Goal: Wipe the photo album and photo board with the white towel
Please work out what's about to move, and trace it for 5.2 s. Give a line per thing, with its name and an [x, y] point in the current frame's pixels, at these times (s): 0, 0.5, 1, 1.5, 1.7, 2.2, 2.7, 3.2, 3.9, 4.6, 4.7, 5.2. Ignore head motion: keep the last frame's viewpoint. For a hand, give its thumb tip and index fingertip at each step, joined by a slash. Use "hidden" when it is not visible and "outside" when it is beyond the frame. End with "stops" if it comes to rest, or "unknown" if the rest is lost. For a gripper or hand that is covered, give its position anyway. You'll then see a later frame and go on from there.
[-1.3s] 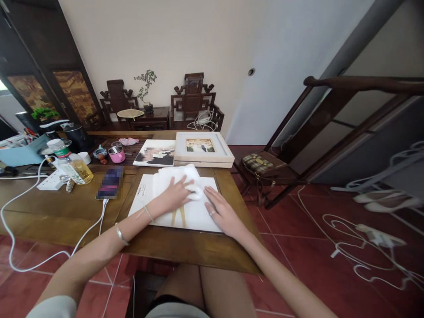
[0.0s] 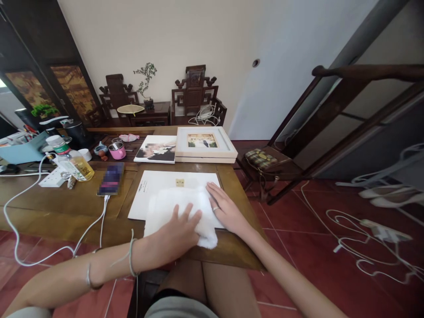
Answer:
white towel: [180, 216] [191, 195] [183, 201] [199, 176] [181, 172] [181, 203] [181, 188] [179, 181] [170, 219] [176, 211] [170, 196] [155, 193]
left hand: [193, 237]/[193, 234] [204, 214]/[205, 213] [199, 220]/[198, 217] [219, 185]/[217, 184] [199, 182]/[197, 179] [200, 226]/[200, 221] [197, 206]/[199, 205] [196, 194]/[193, 195] [182, 250]/[190, 252] [189, 239]/[194, 241] [181, 216]/[188, 219] [166, 214]/[171, 214]
right hand: [209, 198]/[203, 186] [219, 187]/[211, 181] [213, 193]/[206, 189] [206, 200]/[201, 193] [206, 200]/[201, 191] [210, 199]/[202, 188] stops

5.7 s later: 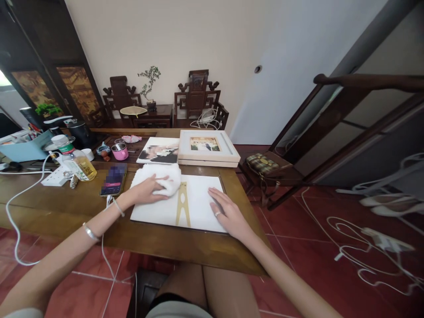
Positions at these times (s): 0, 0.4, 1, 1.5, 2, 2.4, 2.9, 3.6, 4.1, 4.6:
white towel: [156, 180] [148, 189] [152, 179] [149, 215] [162, 176] [176, 210] [178, 175] [183, 191] [204, 177] [201, 200]
left hand: [168, 198]/[166, 198] [153, 208]/[154, 212] [162, 192]/[162, 193] [151, 237]/[160, 245] [177, 189]/[175, 191] [188, 235]/[196, 236] [197, 185]/[197, 182] [199, 208]/[200, 207] [223, 186]/[218, 185] [215, 221]/[215, 220]
right hand: [211, 203]/[205, 191] [210, 203]/[204, 191] [211, 203]/[205, 192] [210, 203]/[205, 192] [210, 203]/[205, 192] [210, 203]/[205, 192] [210, 203]/[204, 191] [214, 203]/[204, 191] [213, 202]/[204, 191] [231, 190]/[221, 183]

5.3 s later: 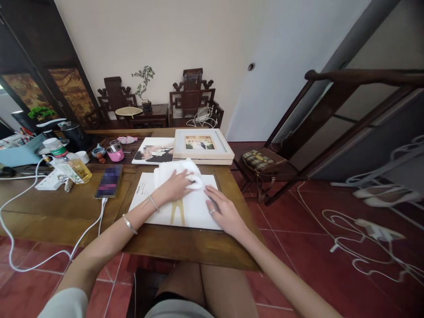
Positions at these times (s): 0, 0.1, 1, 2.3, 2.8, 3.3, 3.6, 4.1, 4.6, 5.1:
white towel: [179, 177] [179, 177] hidden [143, 224] [140, 220] [137, 217] [146, 183] [151, 198] [150, 185] [148, 203]

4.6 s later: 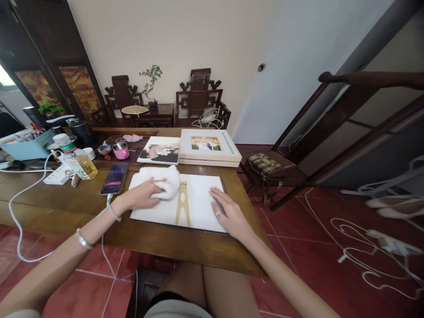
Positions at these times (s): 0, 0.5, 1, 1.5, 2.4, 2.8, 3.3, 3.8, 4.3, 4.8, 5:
white towel: [155, 183] [153, 201] [167, 174] [181, 211] [183, 219] [187, 189] [191, 234] [191, 179] [180, 175] [182, 199] [180, 174]
left hand: [156, 200]/[158, 204] [150, 215]/[162, 223] [170, 184]/[176, 190] [189, 230]/[199, 230] [193, 240]/[198, 238] [192, 208]/[203, 206] [205, 266]/[211, 263] [198, 189]/[205, 193] [187, 186]/[192, 188] [191, 216]/[196, 216] [188, 185]/[194, 186]
right hand: [212, 203]/[207, 192] [212, 203]/[206, 192] [212, 203]/[206, 192] [214, 202]/[206, 192] [214, 203]/[206, 191] [219, 196]/[211, 187] [222, 193]/[210, 189] [212, 202]/[205, 192] stops

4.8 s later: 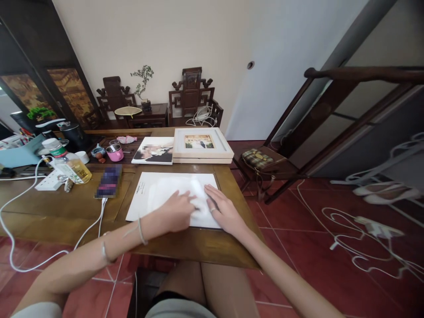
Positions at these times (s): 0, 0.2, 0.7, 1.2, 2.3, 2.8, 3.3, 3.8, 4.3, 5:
white towel: [178, 199] [175, 173] [148, 173] [144, 215] [146, 193] [146, 192] [153, 186] [167, 220] [174, 184] [189, 196]
left hand: [187, 215]/[192, 214] [183, 184]/[189, 185] [147, 183]/[153, 188] [137, 232]/[154, 241] [140, 210]/[149, 216] [142, 210]/[155, 214] [154, 202]/[166, 203] [169, 245]/[182, 248] [180, 205]/[194, 202] [203, 216]/[208, 209]
right hand: [208, 200]/[200, 189] [207, 199]/[200, 189] [207, 200]/[200, 188] [207, 200]/[200, 188] [207, 200]/[201, 189] [207, 200]/[201, 189] [208, 200]/[202, 189] [207, 199]/[201, 189] [207, 200]/[200, 188] [218, 189]/[209, 182]

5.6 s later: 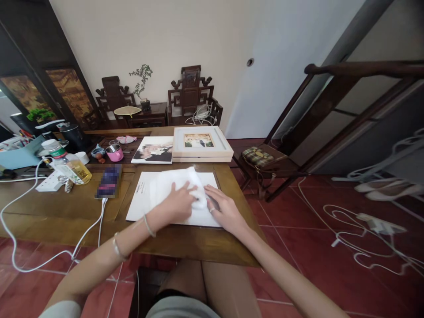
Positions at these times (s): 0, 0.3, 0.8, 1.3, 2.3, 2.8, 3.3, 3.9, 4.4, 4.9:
white towel: [178, 190] [195, 176] [179, 207] [172, 171] [154, 175] [146, 210] [142, 177] [146, 197] [150, 201] [155, 175]
left hand: [186, 206]/[197, 204] [200, 185]/[209, 189] [187, 228]/[198, 227] [179, 182]/[185, 185] [158, 188]/[168, 191] [140, 229]/[154, 239] [142, 190]/[151, 194] [143, 212]/[153, 220] [147, 218]/[162, 224] [162, 189]/[172, 187]

